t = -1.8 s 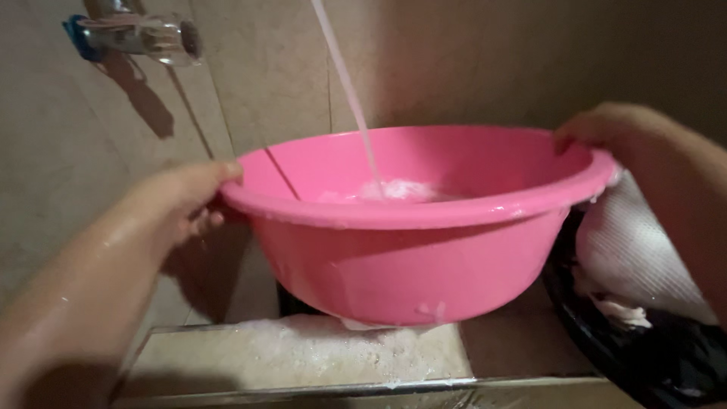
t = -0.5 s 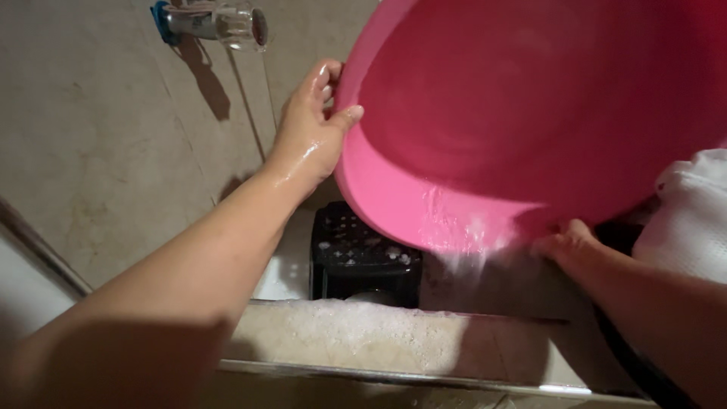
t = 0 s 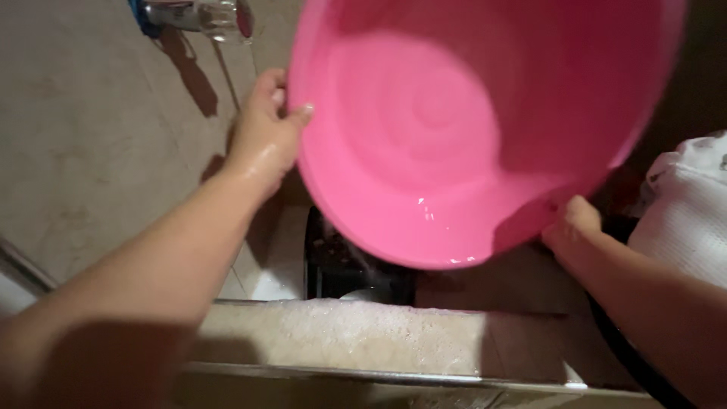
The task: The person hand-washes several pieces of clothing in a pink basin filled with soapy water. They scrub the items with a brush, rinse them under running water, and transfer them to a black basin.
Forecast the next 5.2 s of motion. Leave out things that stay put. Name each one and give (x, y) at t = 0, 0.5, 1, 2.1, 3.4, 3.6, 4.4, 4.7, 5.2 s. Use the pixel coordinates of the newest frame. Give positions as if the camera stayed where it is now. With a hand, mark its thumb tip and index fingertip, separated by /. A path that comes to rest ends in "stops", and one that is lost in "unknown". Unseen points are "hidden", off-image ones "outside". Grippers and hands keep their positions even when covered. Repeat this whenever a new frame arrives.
pink plastic basin: (477, 102) (395, 152) (388, 179) (365, 176) stops
bundle of white clothes: (687, 216) (687, 216) (687, 216) outside outside outside (340, 144) (341, 172) (330, 163)
small white sock with dark print: hidden hidden hidden outside outside outside (432, 101) (426, 133) (403, 240)
left hand: (310, 110)/(301, 82) (254, 167)/(257, 169) (249, 178)/(251, 184) outside outside outside (296, 143)/(268, 106) (299, 190)/(269, 128) (366, 265)/(379, 215)
right hand: (551, 195)/(555, 178) (539, 168)/(544, 162) (536, 172)/(538, 173) outside outside outside (417, 118)/(417, 105) (413, 152)/(420, 149) (406, 210)/(402, 199)

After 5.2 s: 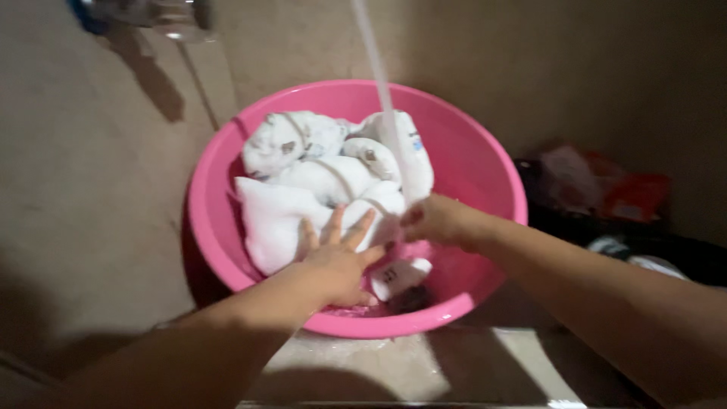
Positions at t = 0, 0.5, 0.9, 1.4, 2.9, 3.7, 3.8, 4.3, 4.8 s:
bunch of mixed socks: (702, 365) (702, 365) (723, 368) (710, 359) (345, 242) (369, 236) stops
small pale lilac garment: (688, 292) (688, 292) (688, 292) (688, 292) (688, 292) (688, 292) (687, 304) (691, 316) (613, 296)
left hand: (367, 299)/(379, 247) (540, 247)/(516, 216) outside outside (305, 264)/(306, 209) (573, 273)/(574, 198) (639, 299)/(636, 230) (677, 367)/(685, 277) (569, 293)/(574, 269)
right hand: (406, 242)/(402, 229) (616, 245)/(590, 222) outside outside (401, 216)/(377, 180) (622, 257)/(616, 223) (668, 306)/(647, 260) (668, 324)/(668, 299) (639, 321)/(641, 300)

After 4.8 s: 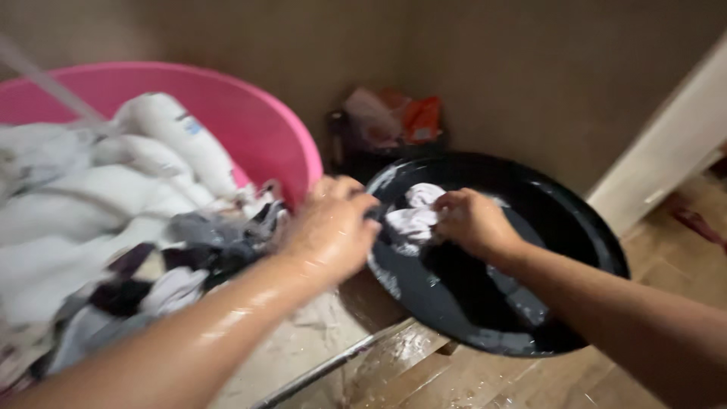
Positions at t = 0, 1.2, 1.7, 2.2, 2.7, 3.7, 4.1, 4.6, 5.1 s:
shallow black basin: (498, 256) (494, 253) (489, 240) (204, 194) outside (96, 204) (279, 140) (460, 26) (482, 73)
small pale lilac garment: (415, 216) (425, 222) (408, 199) outside (153, 152) hidden hidden (266, 176) (266, 176)
left hand: (370, 232)/(372, 208) (369, 227)/(365, 217) (378, 218)/(384, 205) (40, 198)/(65, 172) outside outside (80, 78)/(98, 92) (204, 151)/(210, 152) (261, 159)/(266, 157)
right hand: (440, 227)/(439, 209) (442, 233)/(441, 184) (422, 209)/(423, 199) outside (188, 132)/(205, 130) (282, 88)/(294, 103) (378, 77)/(378, 105) (521, 36)/(527, 30) (585, 49)/(615, 9)

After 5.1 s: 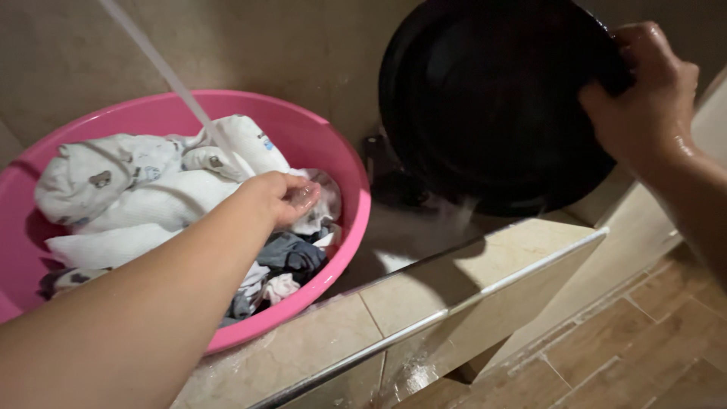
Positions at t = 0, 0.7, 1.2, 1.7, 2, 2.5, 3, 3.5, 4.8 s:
shallow black basin: (502, 102) (546, 236) (540, 241) (391, 254) stops
tan and white striped sock: (275, 224) (275, 224) (275, 224) (266, 222) (262, 220) (243, 165) (282, 211) (280, 264) (206, 186)
left hand: (302, 179)/(307, 178) (399, 185)/(401, 179) (265, 177)/(268, 172) (226, 291)/(225, 270) (181, 282)/(187, 262) (226, 177)/(224, 176) (245, 213)/(236, 200) (279, 292)/(280, 280) (190, 144)/(222, 154)
right hand: (592, 82)/(614, 50) (642, 249)/(646, 238) (626, 222)/(667, 206) (272, 210)/(249, 206) (264, 224)/(265, 220) (219, 124)/(223, 124) (304, 185)/(292, 178) (308, 280)/(301, 282) (218, 150)/(217, 173)

